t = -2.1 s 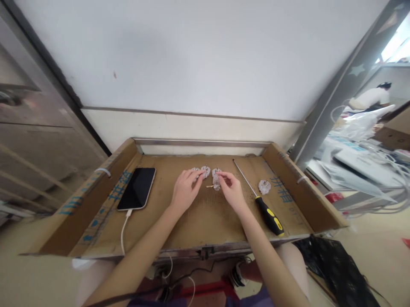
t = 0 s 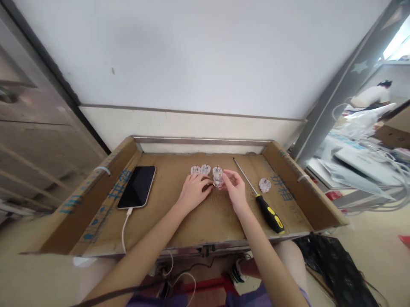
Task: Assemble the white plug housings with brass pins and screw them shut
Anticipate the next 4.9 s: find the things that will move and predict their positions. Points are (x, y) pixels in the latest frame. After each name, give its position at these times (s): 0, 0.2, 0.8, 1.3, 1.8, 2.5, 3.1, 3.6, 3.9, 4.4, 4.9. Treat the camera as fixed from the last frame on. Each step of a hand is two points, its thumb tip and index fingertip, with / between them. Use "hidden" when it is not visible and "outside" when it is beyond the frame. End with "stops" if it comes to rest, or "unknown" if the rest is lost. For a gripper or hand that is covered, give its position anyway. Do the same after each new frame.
clear plastic plug half: (218, 182) (218, 181) (215, 182) (217, 182) (216, 182) (225, 178) (229, 175) (222, 179) stops
brass pin: (211, 185) (211, 184) (208, 175) (214, 179) (213, 178) (218, 184) (219, 180) (220, 177) (219, 177) (218, 178) hidden
left hand: (210, 186)/(212, 185) (214, 185)/(213, 185) (206, 176)/(209, 174) (211, 181)/(212, 180) (211, 181)/(211, 177) (211, 182)/(219, 180) (214, 181)/(215, 181) (217, 178)/(220, 177) (216, 178)/(219, 179) (216, 179)/(217, 179) (214, 175)/(214, 170)
right hand: (223, 173)/(222, 172) (221, 174)/(221, 172) (218, 176)/(219, 173) (219, 176)/(219, 173) (218, 177)/(218, 174) (230, 172)/(232, 170) (235, 170)/(237, 170) (225, 174)/(225, 167) stops

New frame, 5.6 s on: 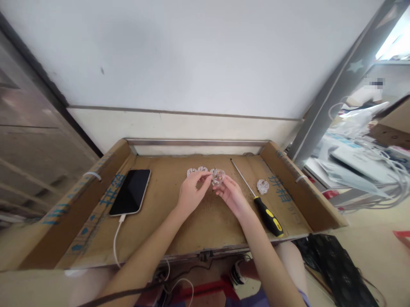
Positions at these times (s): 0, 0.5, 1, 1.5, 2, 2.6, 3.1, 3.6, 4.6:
black and yellow screwdriver: (260, 205) (260, 205) (260, 205) (260, 205) (260, 205) (260, 205) (260, 205) (310, 211) (284, 185)
clear plastic plug half: (217, 179) (250, 186) (230, 187) (231, 185) (225, 178) (224, 182) (209, 174) (205, 185) (209, 196)
white plug housing: hidden (233, 192) (227, 186) (228, 185) (224, 175) (224, 179) (209, 171) (205, 185) (209, 198)
left hand: (209, 177)/(211, 175) (235, 199)/(233, 187) (228, 194)/(228, 183) (229, 192)/(231, 181) (224, 178)/(226, 175) (220, 177)/(223, 172) (205, 173)/(206, 171) (200, 178)/(204, 175) (201, 189)/(210, 186)
right hand: (221, 177)/(218, 177) (253, 180)/(251, 185) (233, 187)/(232, 185) (237, 186)/(234, 185) (228, 187)/(227, 180) (227, 182)/(225, 177) (238, 201)/(237, 186) (308, 209)/(319, 201) (303, 166)/(304, 173)

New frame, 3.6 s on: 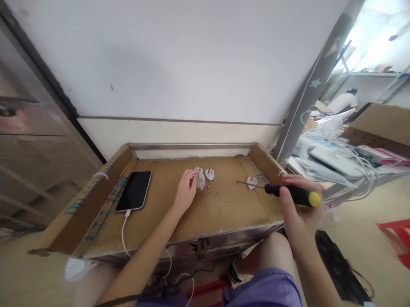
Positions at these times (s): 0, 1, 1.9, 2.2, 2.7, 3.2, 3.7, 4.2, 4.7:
black and yellow screwdriver: (277, 190) (258, 173) (275, 177) stops
clear plastic plug half: (201, 182) (204, 192) (206, 193) (206, 193) (207, 194) (208, 194) (208, 194) (207, 194) hidden
white plug housing: (201, 182) (204, 194) (206, 195) (206, 194) (207, 196) (208, 195) (208, 196) (207, 195) hidden
left hand: (196, 176)/(200, 173) (197, 187)/(205, 184) (206, 187)/(207, 187) (206, 187)/(207, 188) stops
right hand: (275, 188)/(283, 183) (268, 157)/(271, 162) (301, 159)/(302, 167) (300, 157)/(301, 167) (296, 157)/(298, 166) (295, 157)/(298, 167) (296, 158)/(299, 167) (294, 159)/(298, 167) (298, 161)/(302, 168)

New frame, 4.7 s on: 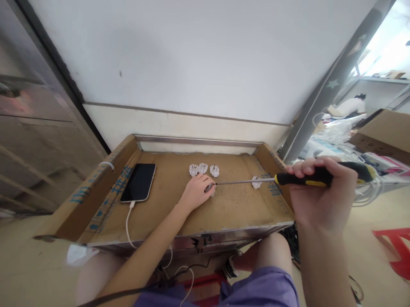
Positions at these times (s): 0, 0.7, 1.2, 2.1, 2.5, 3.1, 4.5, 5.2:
black and yellow screwdriver: (291, 178) (291, 178) (278, 163) (265, 149) (266, 148) (259, 153) (256, 152) (254, 152)
left hand: (214, 185)/(214, 187) (214, 185)/(215, 187) (215, 187)/(216, 188) (217, 194)/(217, 186) (218, 194)/(218, 186) (220, 197)/(219, 187) stops
right hand: (322, 163)/(325, 171) (320, 162)/(322, 170) (300, 140)/(302, 142) (287, 106)/(287, 121) (287, 105)/(288, 124) (268, 114)/(270, 131) (262, 116)/(266, 130) (259, 112)/(265, 128)

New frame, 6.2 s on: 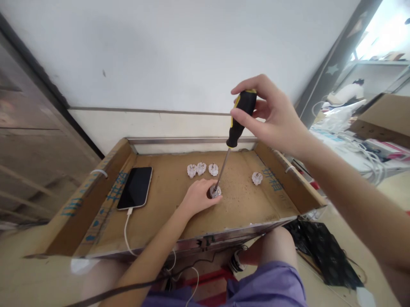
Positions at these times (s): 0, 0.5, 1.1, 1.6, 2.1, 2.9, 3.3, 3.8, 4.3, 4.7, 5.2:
black and yellow screwdriver: (234, 134) (227, 140) (219, 148) (219, 143) (227, 144) (227, 145) (222, 146) (227, 139) (229, 145) (231, 147) (232, 151)
right hand: (230, 120)/(237, 99) (227, 86)/(239, 95) (204, 136)/(195, 123) (199, 121)/(208, 110) (212, 126)/(212, 113) (215, 131)/(211, 114) (214, 137)/(204, 124) (225, 131)/(207, 119) (224, 133)/(198, 123) (224, 135)/(206, 124) (227, 137)/(214, 124)

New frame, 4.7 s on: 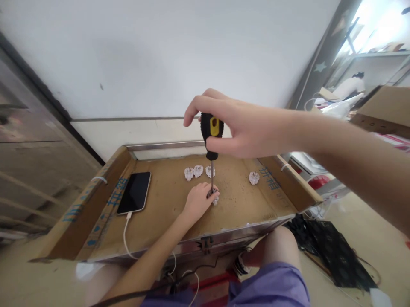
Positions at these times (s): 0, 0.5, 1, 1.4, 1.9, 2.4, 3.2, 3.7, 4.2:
right hand: (204, 139)/(187, 130) (207, 141)/(196, 129) (201, 130)/(206, 123) (202, 136)/(206, 124) (205, 145)/(197, 126) (212, 145)/(196, 131) (202, 147)/(188, 136) (206, 142)/(192, 133) (203, 137)/(208, 126)

